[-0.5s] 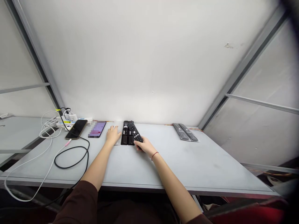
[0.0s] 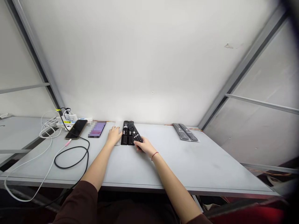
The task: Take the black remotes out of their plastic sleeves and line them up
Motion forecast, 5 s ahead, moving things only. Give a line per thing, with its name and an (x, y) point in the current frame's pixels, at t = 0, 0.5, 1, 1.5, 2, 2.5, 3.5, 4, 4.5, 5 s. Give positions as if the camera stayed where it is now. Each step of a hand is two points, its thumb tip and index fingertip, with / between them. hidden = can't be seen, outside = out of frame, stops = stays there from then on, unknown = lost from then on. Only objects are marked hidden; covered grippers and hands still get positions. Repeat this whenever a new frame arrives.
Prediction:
black remote control: (135, 133) (135, 132) (133, 134) (135, 132) (142, 126) (142, 125) (146, 145) (146, 142) (137, 130) (137, 129)
black battery cover: hidden hidden hidden hidden (145, 136) (146, 136) (155, 144) (154, 145) (149, 146) (147, 146)
left hand: (121, 132)/(119, 127) (123, 128)/(122, 125) (125, 122)/(136, 124) (129, 123)/(135, 124) (144, 124)/(145, 129) (144, 127)/(145, 128) (150, 144)/(148, 143) (147, 154)/(147, 152) (140, 138)/(140, 138) (139, 135)/(140, 134)
right hand: (134, 142)/(137, 142) (135, 140)/(137, 142) (138, 133)/(131, 139) (136, 137)/(137, 136) (144, 129)/(143, 134) (145, 131)/(143, 133) (152, 139)/(152, 139) (150, 140)/(151, 140) (146, 142)/(146, 142) (145, 142)/(144, 140)

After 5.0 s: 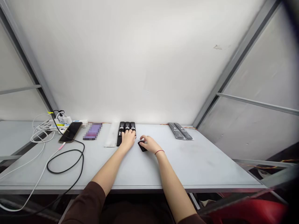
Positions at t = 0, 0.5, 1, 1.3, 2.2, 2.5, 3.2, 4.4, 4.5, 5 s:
black remote control: (176, 131) (176, 131) (176, 131) (176, 131) (172, 131) (163, 129) (133, 121) (137, 133) (142, 132) (141, 133)
clear plastic sleeve: (176, 131) (176, 131) (176, 131) (176, 131) (172, 132) (163, 130) (133, 122) (106, 118) (104, 125) (108, 130)
black battery cover: (143, 146) (139, 145) (135, 143) stops
left hand: (135, 136)/(136, 135) (132, 144)/(131, 139) (129, 145)/(130, 140) (129, 145)/(130, 140) (132, 134)/(131, 134) (135, 132)/(136, 135) (131, 122)/(134, 122) (102, 118)/(105, 117) (101, 120)/(103, 121) unknown
right hand: (141, 143)/(140, 140) (137, 151)/(136, 143) (136, 147)/(133, 141) (134, 146)/(133, 141) (171, 134)/(173, 135) unknown

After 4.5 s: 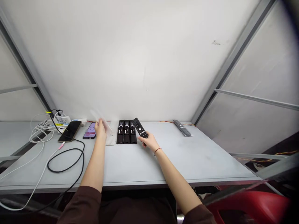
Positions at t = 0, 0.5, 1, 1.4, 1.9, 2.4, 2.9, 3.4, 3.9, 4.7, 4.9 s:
black remote control: (141, 130) (140, 130) (138, 131) (138, 132) (138, 133) (137, 128) (138, 126) (139, 125) (134, 119) (145, 144) (145, 144)
clear plastic sleeve: (103, 123) (108, 128) (112, 132) stops
black battery cover: hidden hidden hidden hidden hidden hidden (141, 135) (141, 136) (144, 133) (151, 138) (150, 139)
right hand: (138, 138)/(142, 136) (138, 138)/(141, 137) (138, 140)/(140, 138) (138, 140)/(140, 139) (142, 131)/(139, 137) (141, 130)/(137, 136) (141, 130)/(140, 133) (140, 131)/(139, 133) (145, 131)/(145, 132) (151, 136)/(153, 140) (151, 136)/(153, 137)

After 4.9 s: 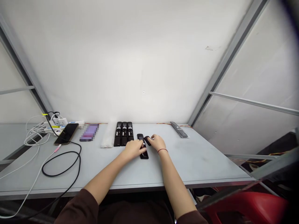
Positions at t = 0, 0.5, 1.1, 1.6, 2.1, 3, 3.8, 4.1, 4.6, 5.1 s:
black remote control: (143, 146) (141, 137) (138, 128) (134, 128) stops
black remote control: (179, 129) (179, 129) (179, 129) (179, 129) (179, 129) (179, 129) (177, 129) (172, 130) (131, 123) (130, 133)
clear plastic sleeve: (179, 130) (179, 130) (179, 130) (179, 130) (179, 130) (179, 130) (178, 130) (170, 131) (131, 124) (128, 123)
black battery cover: (148, 141) (148, 141) (144, 140) (142, 142) (138, 141) stops
left hand: (146, 150)/(143, 148) (143, 146)/(143, 146) (138, 136)/(139, 136) (131, 135)/(130, 133) (134, 144)/(130, 138) (134, 143)/(130, 138) (137, 138)/(136, 136) (138, 136)/(137, 136) (130, 123)/(135, 127) (123, 121)/(128, 121)
right hand: (148, 138)/(150, 139) (147, 138)/(149, 140) (144, 141)/(146, 139) (143, 148)/(142, 140) (141, 145)/(138, 139) (139, 145)/(137, 139) (177, 134)/(180, 130) (168, 129)/(171, 130) (129, 134)/(131, 130) (126, 141)/(126, 140)

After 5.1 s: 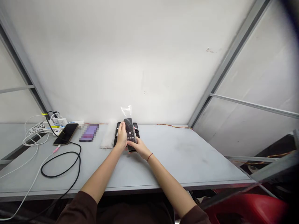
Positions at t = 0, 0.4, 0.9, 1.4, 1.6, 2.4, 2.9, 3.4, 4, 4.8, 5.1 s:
black remote control: (130, 134) (131, 134) (137, 134) (141, 132) (141, 133) (139, 132) (137, 131) (136, 132) (135, 128) (139, 128) (150, 148)
clear plastic sleeve: (128, 124) (127, 122) (98, 120) (106, 131) (108, 134) stops
black battery cover: hidden hidden hidden hidden hidden hidden hidden (140, 141) (140, 138) (155, 135) (156, 139)
left hand: (124, 122)/(128, 122) (122, 121)/(129, 122) (92, 120)/(95, 117) unknown
right hand: (126, 142)/(127, 141) (128, 144)/(130, 143) (137, 140)/(140, 141) (140, 136)/(143, 138) (140, 137)/(142, 138) (139, 135)/(140, 139) (140, 133)/(134, 137) (135, 137)/(137, 134) (138, 132)/(138, 135) (154, 135)/(154, 136) (155, 137)/(156, 142)

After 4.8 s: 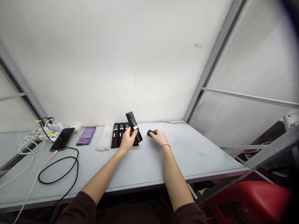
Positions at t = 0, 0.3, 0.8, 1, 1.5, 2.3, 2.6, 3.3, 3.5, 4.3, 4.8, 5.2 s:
black remote control: (134, 127) (147, 146) (147, 149) (147, 148) (140, 133) (138, 129) stops
black battery cover: (151, 133) (153, 137) (151, 139) (151, 138) (149, 139) (145, 142) (142, 140) stops
left hand: (137, 131)/(136, 127) (149, 144)/(147, 138) (153, 161)/(152, 158) (153, 163)/(152, 162) (145, 139)/(143, 139) (142, 135)/(141, 134) (138, 142)/(138, 136) (107, 125)/(109, 122) (107, 128)/(108, 125) (114, 125)/(115, 123) (125, 151)/(126, 154) (129, 151)/(127, 153)
right hand: (150, 133)/(151, 134) (151, 135)/(153, 139) (152, 136)/(154, 137) (152, 136)/(154, 137) (149, 137)/(150, 136) (145, 147)/(143, 141) (144, 145)/(142, 141) (113, 152)/(112, 139) (99, 159)/(101, 144) (110, 160)/(113, 160) (134, 154)/(134, 157) (132, 152)/(133, 154)

